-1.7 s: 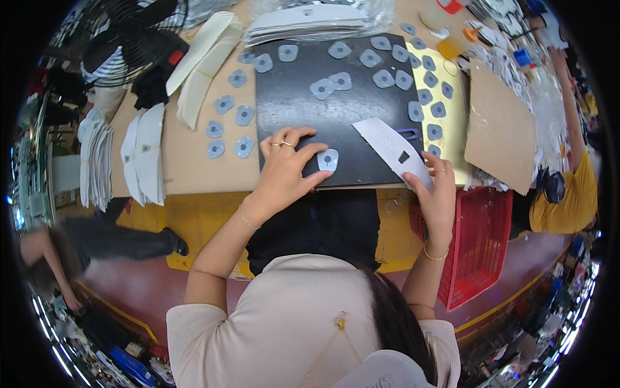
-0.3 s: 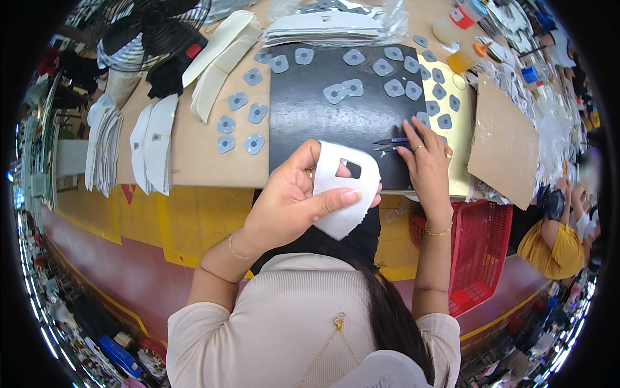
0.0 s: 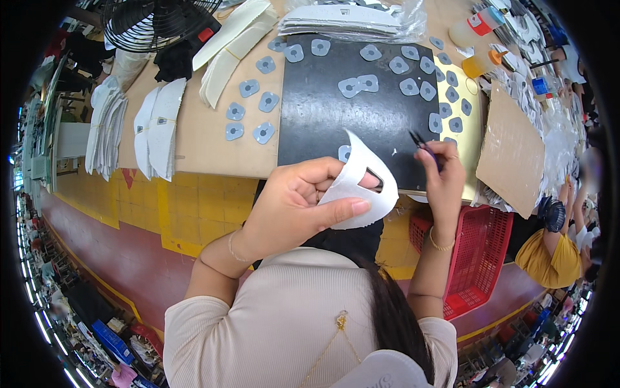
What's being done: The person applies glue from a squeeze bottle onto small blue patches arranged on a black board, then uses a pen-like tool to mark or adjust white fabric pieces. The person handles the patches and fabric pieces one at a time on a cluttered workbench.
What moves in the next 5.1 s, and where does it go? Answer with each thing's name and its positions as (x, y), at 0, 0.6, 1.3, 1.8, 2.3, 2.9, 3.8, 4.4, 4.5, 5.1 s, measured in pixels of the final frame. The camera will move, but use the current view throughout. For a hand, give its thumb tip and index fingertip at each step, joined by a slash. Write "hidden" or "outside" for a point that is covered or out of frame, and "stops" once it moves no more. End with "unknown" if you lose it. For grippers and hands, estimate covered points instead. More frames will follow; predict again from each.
white fabric piece with cutout: (362, 184) (355, 197) (364, 194) (364, 201) (367, 205) (375, 185) (378, 184) (380, 187) (381, 190) (383, 192)
purple-handled thread snips: (423, 148) (390, 215) (393, 219) (394, 223) (394, 221) (408, 210) (402, 206) (403, 209) stops
left hand: (364, 207)/(361, 183) (358, 224)/(341, 184) (363, 225)/(349, 194) (363, 235)/(353, 200) (361, 237)/(353, 205) (364, 224)/(355, 192) (365, 228)/(360, 194) (368, 233)/(370, 198) (367, 233)/(370, 200) (368, 233)/(376, 195)
right hand: (419, 156)/(426, 151) (375, 240)/(396, 196) (384, 233)/(403, 200) (384, 237)/(404, 206) (388, 232)/(408, 209) (397, 226)/(425, 193) (390, 223)/(415, 194) (394, 221)/(420, 193) (395, 221)/(422, 194) (392, 229)/(417, 201)

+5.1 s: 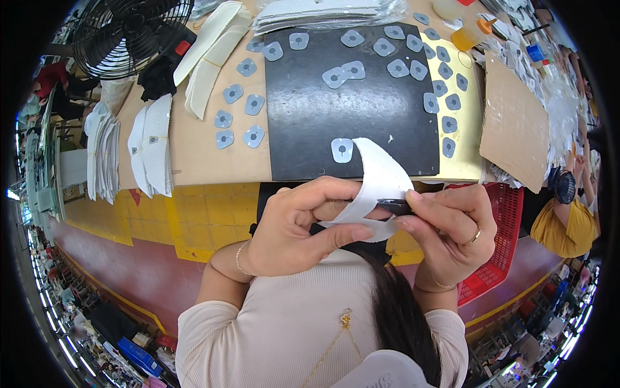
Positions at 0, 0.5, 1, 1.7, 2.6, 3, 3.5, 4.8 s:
white fabric piece with cutout: (376, 188) (359, 233) (360, 256) (364, 259) (378, 150) (379, 141) (385, 150) (348, 172)
purple-handled thread snips: (401, 207) (412, 225) (401, 230) (407, 235) (418, 178) (428, 176) (430, 176) (421, 241)
left hand: (363, 233)/(368, 193) (353, 200)/(373, 210) (370, 219)/(381, 241) (379, 219)/(388, 242) (351, 199)/(337, 178) (365, 209)/(355, 191) (367, 215)/(359, 192) (356, 224)/(357, 174)
right hand: (389, 225)/(412, 195) (405, 243)/(427, 201) (399, 248)/(408, 211) (405, 246)/(419, 221) (390, 192)/(430, 162) (400, 183)/(439, 158) (408, 187)/(443, 170) (394, 212)/(393, 193)

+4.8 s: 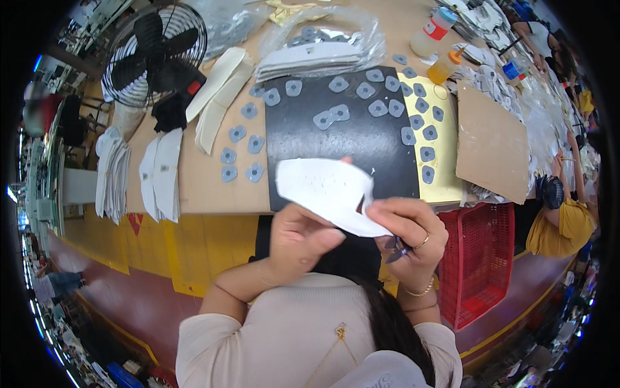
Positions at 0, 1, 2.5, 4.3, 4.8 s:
purple-handled thread snips: (398, 249) (396, 195) (391, 178) (349, 213) (347, 221)
left hand: (337, 231)/(338, 194) (310, 192)/(307, 185) (307, 188)/(303, 177) (313, 205)/(324, 191) (312, 209)/(325, 195)
right hand: (374, 228)/(369, 209) (372, 198)/(377, 196) (367, 184)/(375, 182) (364, 201)/(343, 187) (360, 210)/(339, 191)

